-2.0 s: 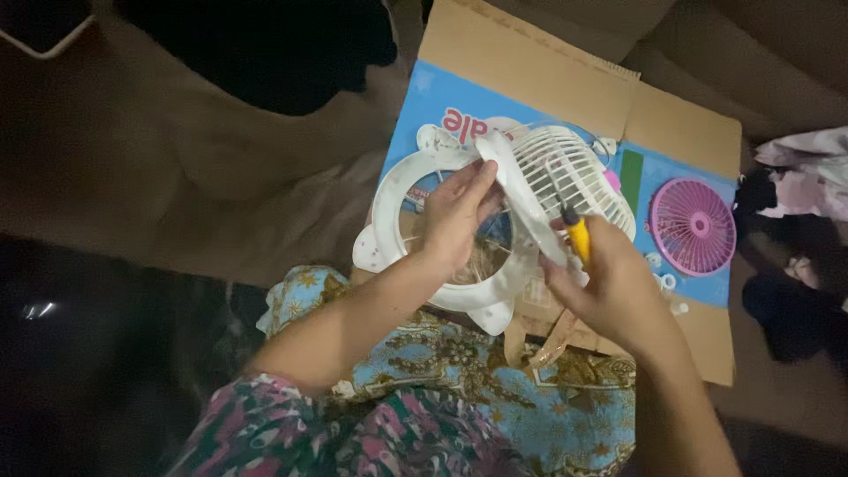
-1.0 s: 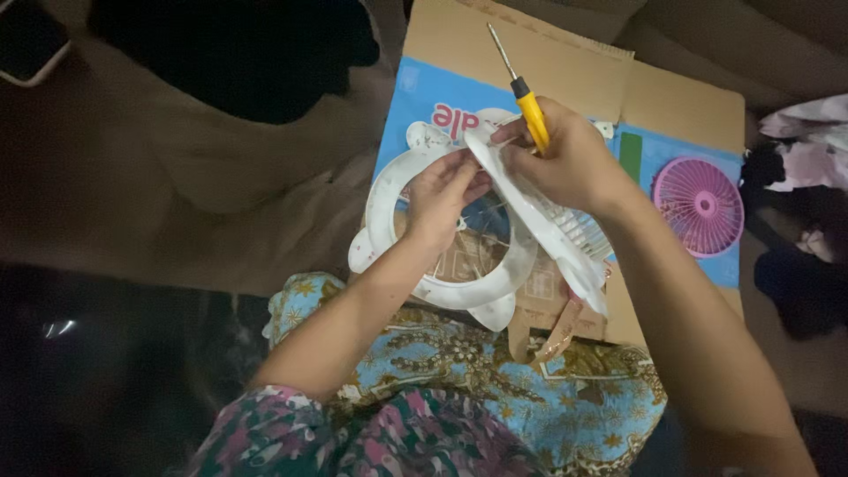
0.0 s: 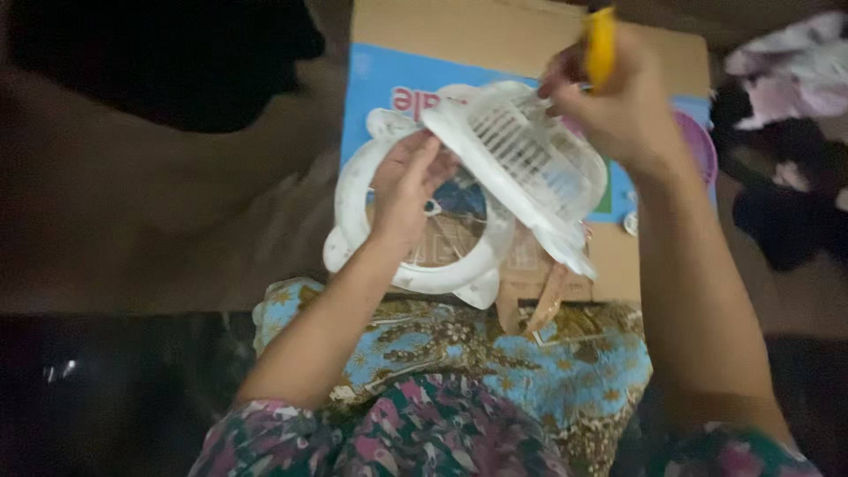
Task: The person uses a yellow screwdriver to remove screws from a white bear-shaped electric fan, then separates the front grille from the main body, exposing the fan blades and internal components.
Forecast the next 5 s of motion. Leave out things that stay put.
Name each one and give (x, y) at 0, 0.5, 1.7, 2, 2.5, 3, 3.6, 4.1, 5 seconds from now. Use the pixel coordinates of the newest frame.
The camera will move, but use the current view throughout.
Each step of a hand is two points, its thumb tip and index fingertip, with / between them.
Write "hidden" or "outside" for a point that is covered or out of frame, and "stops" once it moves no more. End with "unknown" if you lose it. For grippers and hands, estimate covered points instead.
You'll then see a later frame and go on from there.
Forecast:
white fan body with blades: (519, 172) (503, 157) (564, 106) (585, 97) (606, 119) (576, 117) (567, 108) (564, 126) (596, 105)
white spoked front fan frame: (429, 208) (429, 208) (422, 205) (416, 201) (387, 151) (414, 160) (405, 151) (404, 159) (388, 132)
yellow screwdriver: (600, 40) (692, 190) hidden hidden hidden hidden hidden (691, 190) (659, 190)
left hand: (429, 143)/(436, 134) (424, 135)/(422, 128) (363, 175)/(337, 161) (346, 169)/(340, 169) (306, 144)/(314, 152) (343, 144)/(333, 153) (334, 144)/(327, 151) (338, 151)/(322, 158) (284, 122)/(290, 117)
right hand: (559, 88)/(571, 65) (656, 212)/(668, 210) (630, 122)/(635, 117) (659, 106)/(670, 87) (673, 163)/(662, 150) (632, 168)/(623, 155) (670, 196)/(634, 221) (659, 187)/(662, 188) (629, 169)/(628, 149)

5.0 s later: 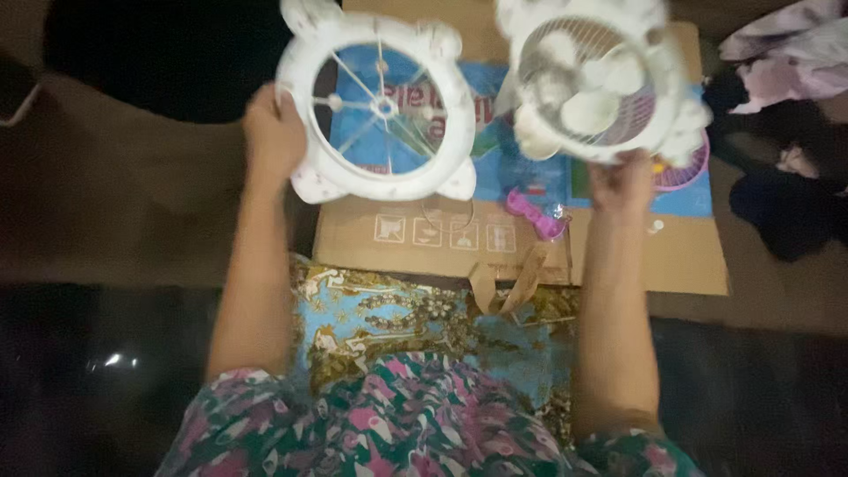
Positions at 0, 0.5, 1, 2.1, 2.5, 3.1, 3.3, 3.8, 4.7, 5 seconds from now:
white fan body with blades: (594, 80) (692, 71) (576, 69) (554, 92) stops
white spoked front fan frame: (384, 106) (354, 60) (397, 109) (387, 103) (390, 105) (389, 107) (389, 104) (387, 104) (395, 107) (395, 122)
yellow screwdriver: (659, 166) (716, 130) (631, 157) (478, 189) (475, 178) (474, 178) (476, 173) (488, 184) (511, 206) (547, 223)
left hand: (283, 97)/(290, 93) (230, 54)/(245, 48) (313, 106)/(321, 110) (299, 102)/(308, 107) (306, 106)/(317, 105) (308, 107)/(316, 106) (309, 106)/(319, 107) (305, 103)/(313, 108) (311, 109)/(323, 110) (323, 142)/(329, 138)
right hand: (627, 145)/(628, 125) (720, 104)/(733, 65) (599, 137)/(597, 122) (481, 199)/(484, 183) (481, 174)/(482, 161) (481, 183)/(485, 158) (482, 177)/(483, 152) (475, 173)/(483, 160) (497, 215)/(509, 219) (535, 236)/(537, 236)

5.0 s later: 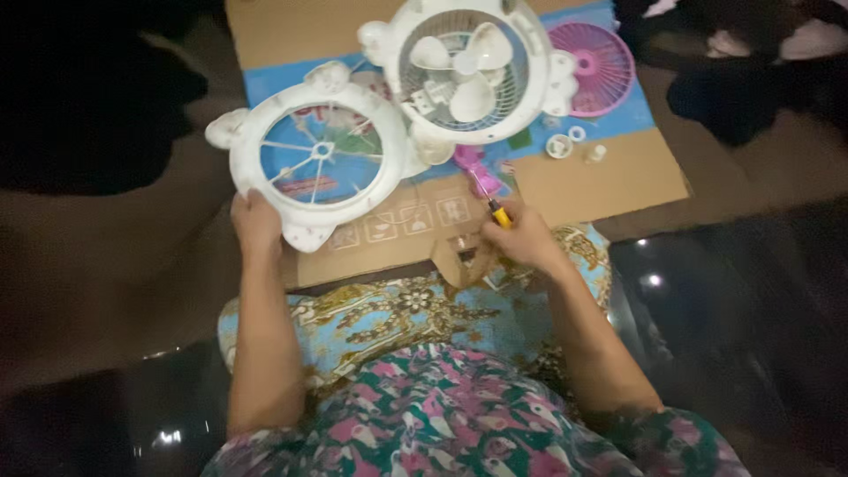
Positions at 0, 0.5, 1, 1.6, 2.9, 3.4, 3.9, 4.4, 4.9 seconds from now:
white spoked front fan frame: (322, 150) (338, 162) (338, 162) (336, 162) (317, 185) stops
yellow screwdriver: (497, 209) (582, 146) (578, 134) (613, 145) (591, 190) (583, 179) (583, 181) (579, 193) (597, 193)
left hand: (254, 191)/(261, 184) (295, 209)/(270, 214) (298, 207)/(270, 217) (286, 211)/(253, 209) outside outside outside (68, 280)/outside outside
right hand: (489, 226)/(492, 224) (565, 149)/(569, 152) (563, 137)/(568, 139) (595, 130)/(589, 140) (582, 171)/(579, 169) (568, 181)/(567, 177) (565, 185)/(560, 183) (566, 183)/(564, 182) (581, 182)/(578, 185)

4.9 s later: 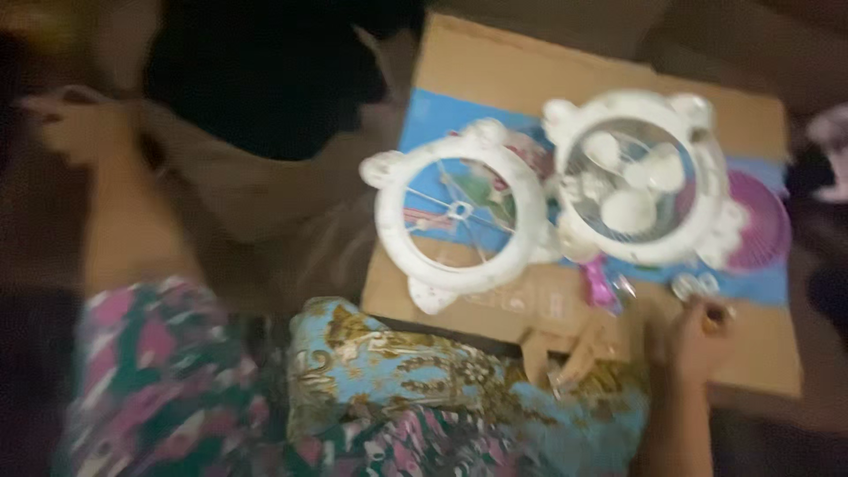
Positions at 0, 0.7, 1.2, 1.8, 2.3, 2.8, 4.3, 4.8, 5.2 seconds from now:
white spoked front fan frame: (458, 211) (458, 211) (425, 205) (444, 190) (437, 186) stops
yellow screwdriver: (716, 315) (686, 300) (668, 288) (644, 284) (663, 290) (633, 248) (612, 277) (658, 284) (652, 279)
pink plastic bow: (598, 282) (598, 282) (598, 282) (598, 282) (598, 282) (598, 282) (594, 248) (638, 256) (628, 262)
smartphone: (93, 117) (111, 161) stops
left hand: (146, 105)/(49, 97) (228, 168)/(131, 176) (385, 190)/(377, 165) (371, 170)/(361, 150) (371, 166)/(370, 153) stops
right hand: (701, 298)/(695, 299) (667, 281)/(658, 285) (656, 268)/(654, 271) (626, 269)/(621, 272) (655, 271)/(642, 270) (631, 221)/(620, 216) (599, 282)/(614, 265) (644, 287)/(660, 267) (636, 290)/(654, 268)

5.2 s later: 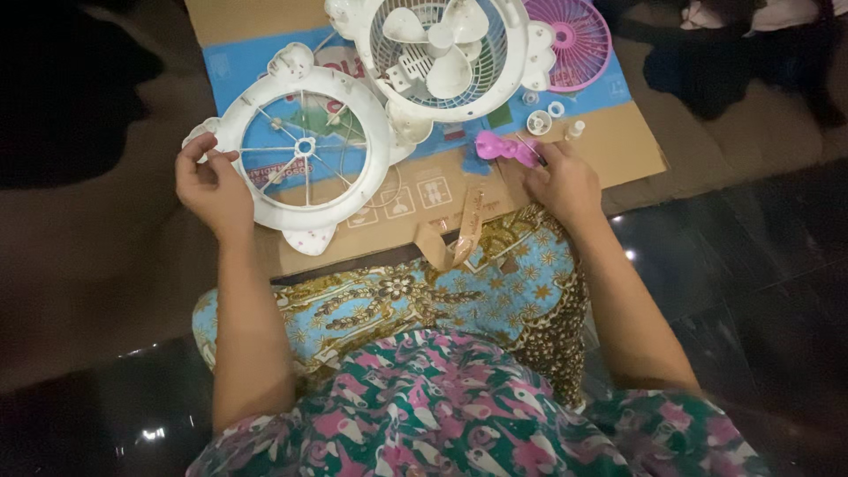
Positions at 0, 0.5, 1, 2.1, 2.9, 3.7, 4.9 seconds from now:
white fan body with blades: (443, 42) (443, 42) (443, 42) (443, 42) (450, 37) (372, 95) (360, 90)
white spoked front fan frame: (305, 147) (304, 148) (303, 149) (302, 157) (304, 156) (272, 168) (272, 168)
yellow screwdriver: (538, 158) (542, 165) (523, 170) (421, 187) (414, 224) stops
pink plastic bow: (507, 150) (513, 154) (513, 149) (540, 162) stops
left hand: (215, 154)/(210, 139) (213, 153)/(206, 139) (213, 155)/(207, 139) (227, 162)/(212, 146) (240, 153)/(210, 136) (280, 133)/(296, 138) (273, 135)/(287, 136)
right hand: (528, 174)/(537, 146) (533, 175)/(541, 153) (514, 173)/(520, 157) (479, 162)/(489, 151) (503, 108)/(498, 94) (476, 103)/(465, 81) (409, 198)/(434, 204)

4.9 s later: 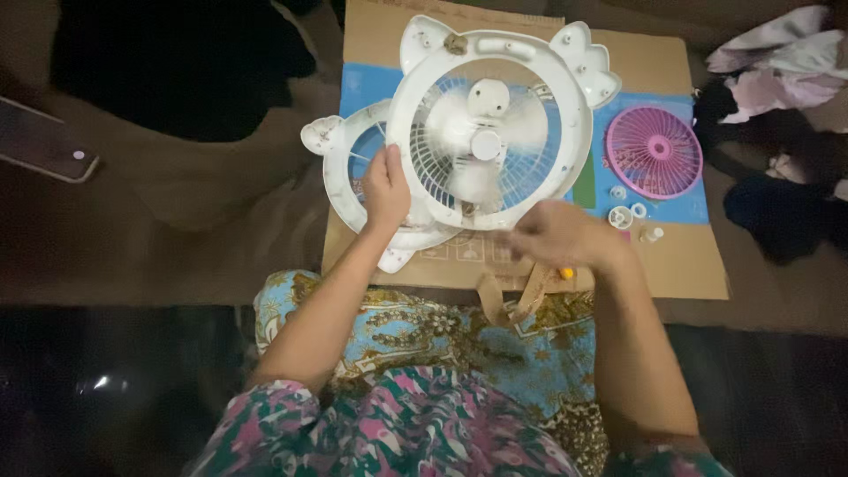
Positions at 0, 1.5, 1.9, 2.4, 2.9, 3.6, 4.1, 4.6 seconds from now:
right hand: (501, 235)/(516, 247) (507, 165)/(506, 135) (515, 183)/(529, 160) (482, 234)/(507, 248) (501, 161)/(483, 108) (536, 160)/(537, 95) (516, 196)/(534, 185) (508, 213)/(539, 226)

